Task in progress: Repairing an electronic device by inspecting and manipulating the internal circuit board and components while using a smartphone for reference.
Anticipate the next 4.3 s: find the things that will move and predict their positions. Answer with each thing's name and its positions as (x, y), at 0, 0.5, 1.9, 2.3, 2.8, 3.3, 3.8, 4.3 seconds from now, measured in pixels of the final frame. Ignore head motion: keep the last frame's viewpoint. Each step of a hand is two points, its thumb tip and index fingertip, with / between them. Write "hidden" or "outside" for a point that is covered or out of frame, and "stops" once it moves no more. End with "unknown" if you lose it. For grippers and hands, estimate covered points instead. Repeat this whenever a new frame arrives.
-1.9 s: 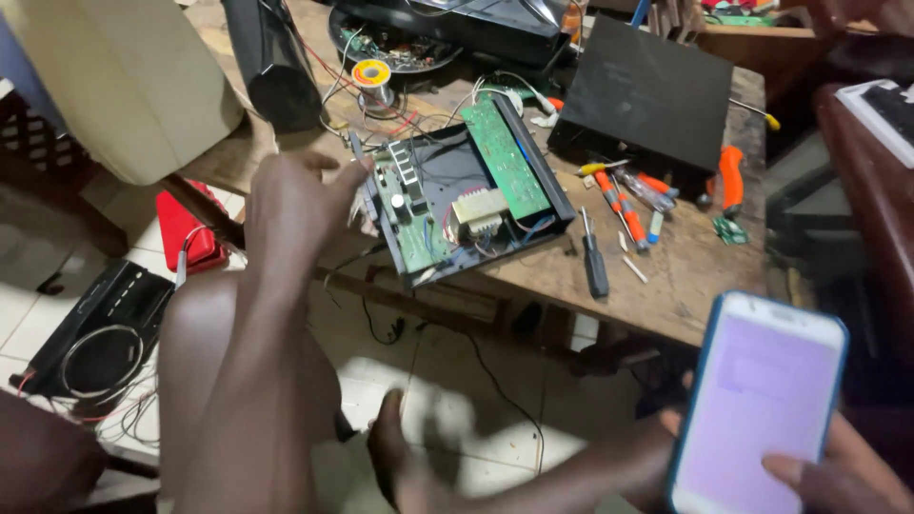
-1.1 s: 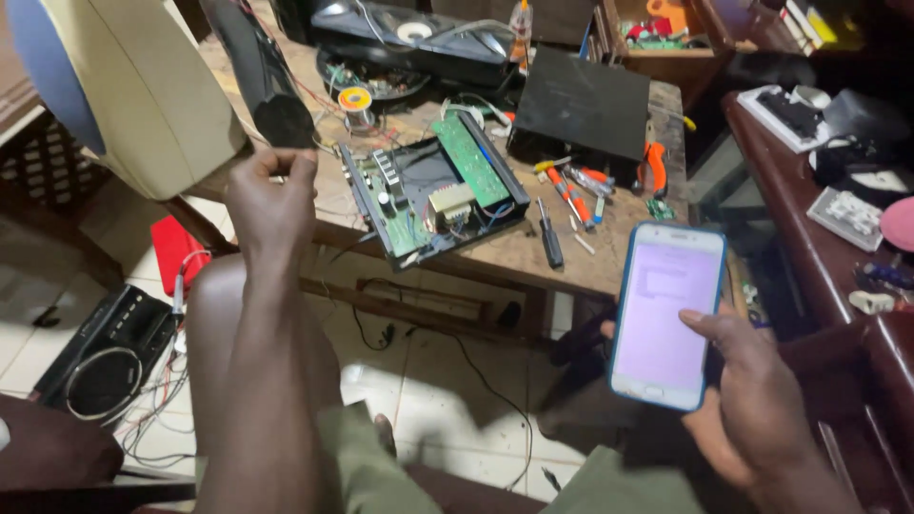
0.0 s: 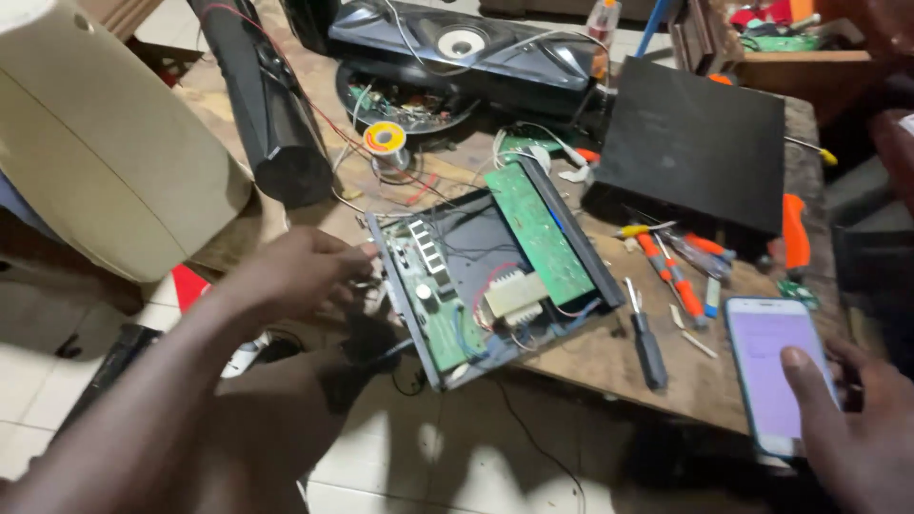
smartphone in blue case: (781, 377) (757, 365) stops
open amplifier chassis with circuit boards: (493, 268) (514, 270) (503, 264) (504, 262) (497, 271) (497, 274) (502, 266) (499, 266)
left hand: (377, 249)/(371, 282) (415, 260)/(383, 305) (412, 253)/(392, 297) (388, 273)/(370, 298) (390, 296)/(382, 305) (391, 287)/(387, 302) (393, 295)/(393, 303) (373, 308)/(390, 297)
right hand: (801, 360)/(827, 349) (646, 377)/(675, 337) (423, 326)/(420, 289) (412, 319)/(416, 288) stops

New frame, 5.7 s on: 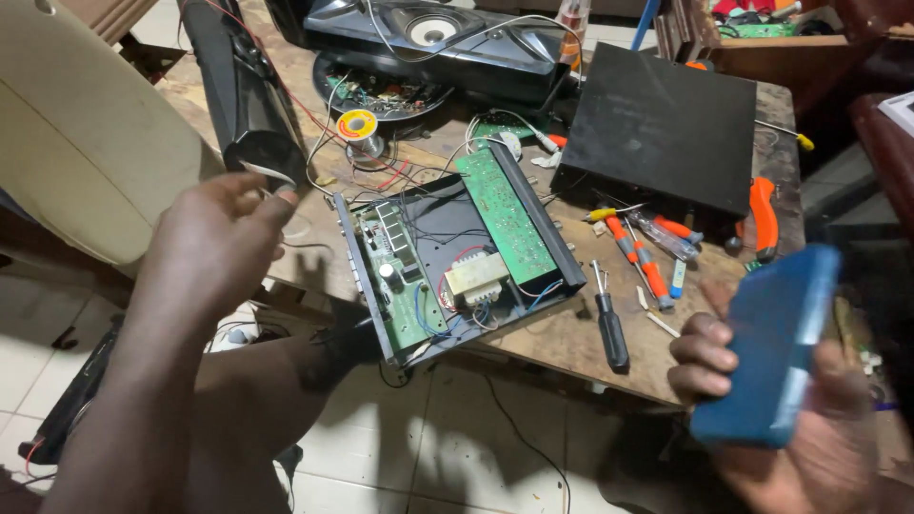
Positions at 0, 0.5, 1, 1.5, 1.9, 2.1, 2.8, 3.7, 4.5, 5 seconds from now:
smartphone in blue case: (767, 344) (695, 312) (705, 298) (710, 292) (728, 304) (729, 304) (723, 301) (726, 298) (721, 295) (728, 304)
left hand: (285, 203)/(256, 192) (330, 198)/(317, 171) (472, 237)/(478, 220) (473, 241)/(479, 227) (490, 246)/(470, 268) (490, 249)/(471, 270) (537, 297)/(496, 347) (549, 437)/(527, 402) (529, 451)/(508, 406) (527, 449)/(504, 404)
right hand: (818, 346)/(706, 278) (720, 374)/(709, 255) (723, 373)/(710, 275) (700, 378)/(726, 267) (707, 375)/(735, 282) (700, 370)/(737, 279) (719, 379)/(742, 263) (704, 387)/(730, 271) (706, 377)/(733, 261) (687, 364)/(727, 277)

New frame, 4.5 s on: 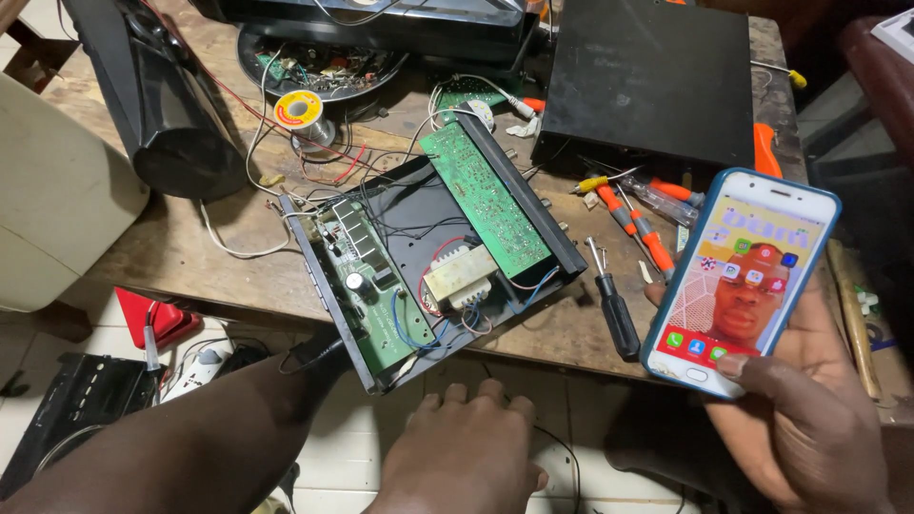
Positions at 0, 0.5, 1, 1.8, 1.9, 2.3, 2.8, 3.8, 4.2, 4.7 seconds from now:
smartphone in blue case: (741, 283) (744, 287) (751, 287) (760, 305) (766, 306) (742, 293) (731, 289) (755, 269) (769, 175) (714, 159)
thin black wire: (394, 203) (394, 203) (394, 203) (394, 203) (394, 203) (394, 203) (394, 203) (392, 172) (392, 161) (390, 159)
left hand: (537, 477)/(507, 423) (534, 476)/(503, 422) (544, 460)/(517, 412) (554, 454)/(521, 408) (551, 453)/(521, 406) (548, 450)/(519, 407) (548, 447)/(518, 413) (363, 148)/(359, 158) (414, 224)/(409, 224) (404, 227)/(407, 224)
right hand: (738, 391)/(756, 245) (706, 365)/(744, 258) (737, 381)/(771, 242) (773, 333)/(748, 278) (761, 329)/(748, 281) (750, 367)/(740, 274) (759, 376)/(734, 263) (772, 319)/(752, 242) (752, 203)/(731, 165) (756, 179)/(710, 127)

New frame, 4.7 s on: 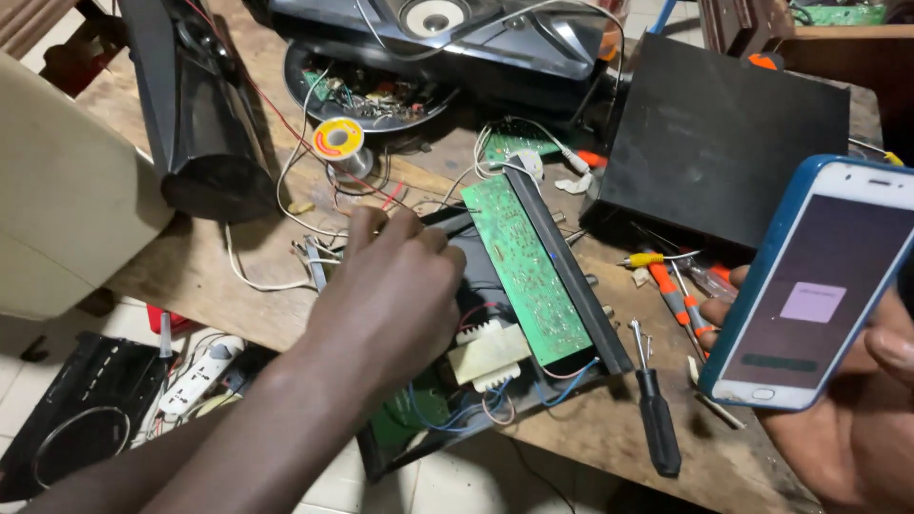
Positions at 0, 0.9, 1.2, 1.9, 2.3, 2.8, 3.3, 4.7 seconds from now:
smartphone in blue case: (814, 283) (830, 310) (836, 314) (861, 322) (863, 317) (826, 309) (833, 307) (857, 305)
thin black wire: (426, 214) (443, 233) (426, 236) (413, 216) (460, 246) (490, 239) (497, 243) (497, 243)
left hand: (433, 294)/(436, 287) (399, 264)/(424, 248) (385, 257)/(395, 252) (369, 208)/(353, 225) (452, 299)/(445, 269) (479, 303)/(475, 263) (548, 347)/(539, 330) (533, 379)/(518, 358)
right hand: (875, 333)/(807, 236) (890, 360)/(825, 268) (895, 362)/(828, 272) outside/(863, 260) outside/(866, 257) (851, 357)/(825, 260) (844, 363)/(822, 272) (868, 352)/(855, 256)

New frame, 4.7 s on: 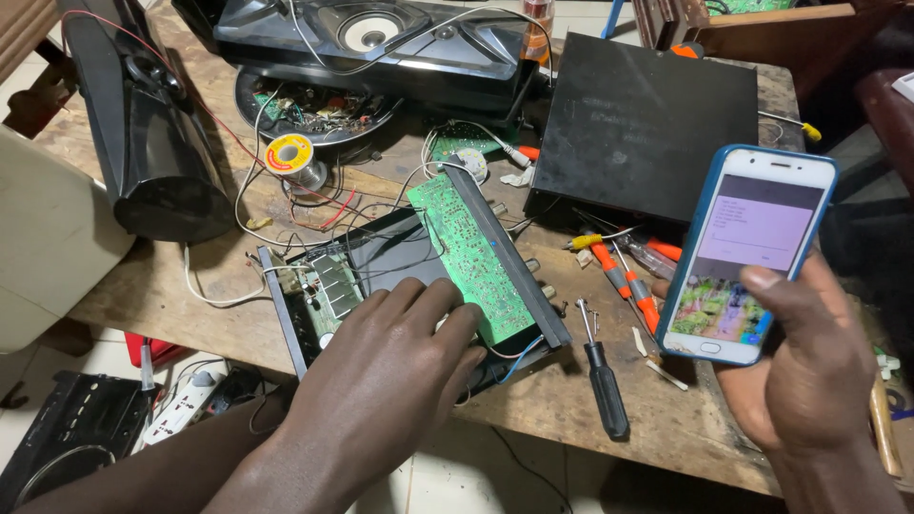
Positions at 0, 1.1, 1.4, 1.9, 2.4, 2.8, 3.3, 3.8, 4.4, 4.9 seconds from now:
left hand: (470, 357)/(456, 340) (447, 354)/(423, 341) (445, 352)/(424, 341) (450, 351)/(425, 338) (457, 346)/(429, 332) (458, 347)/(431, 333) (461, 346)/(432, 330) stops
right hand: (755, 294)/(745, 211) (764, 292)/(748, 214) (749, 296)/(748, 219) (745, 295)/(746, 219) (751, 298)/(752, 224) (740, 314)/(752, 223) (727, 308)/(755, 218) (788, 278)/(747, 215) (782, 279)/(743, 221) (758, 292)/(746, 220)

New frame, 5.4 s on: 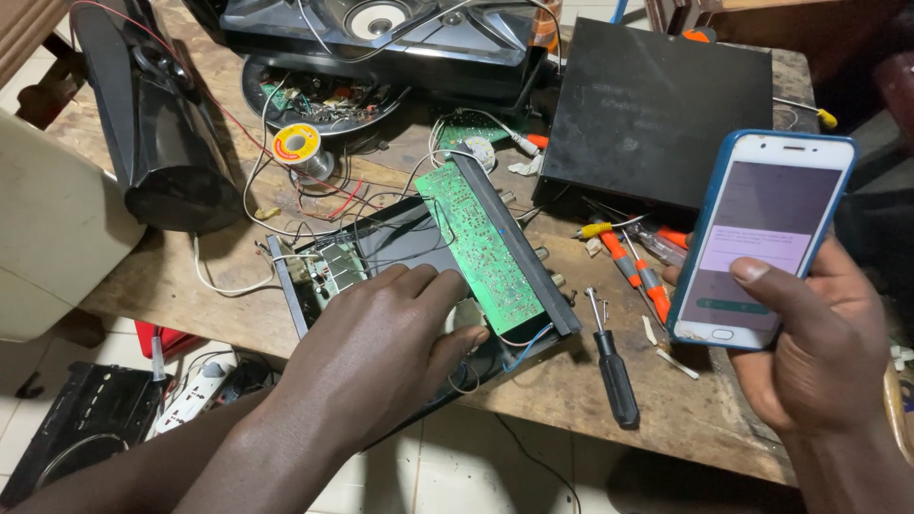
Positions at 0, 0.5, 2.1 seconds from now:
right hand: (751, 277)/(759, 208) (748, 298)/(766, 207) (784, 282)/(757, 205)

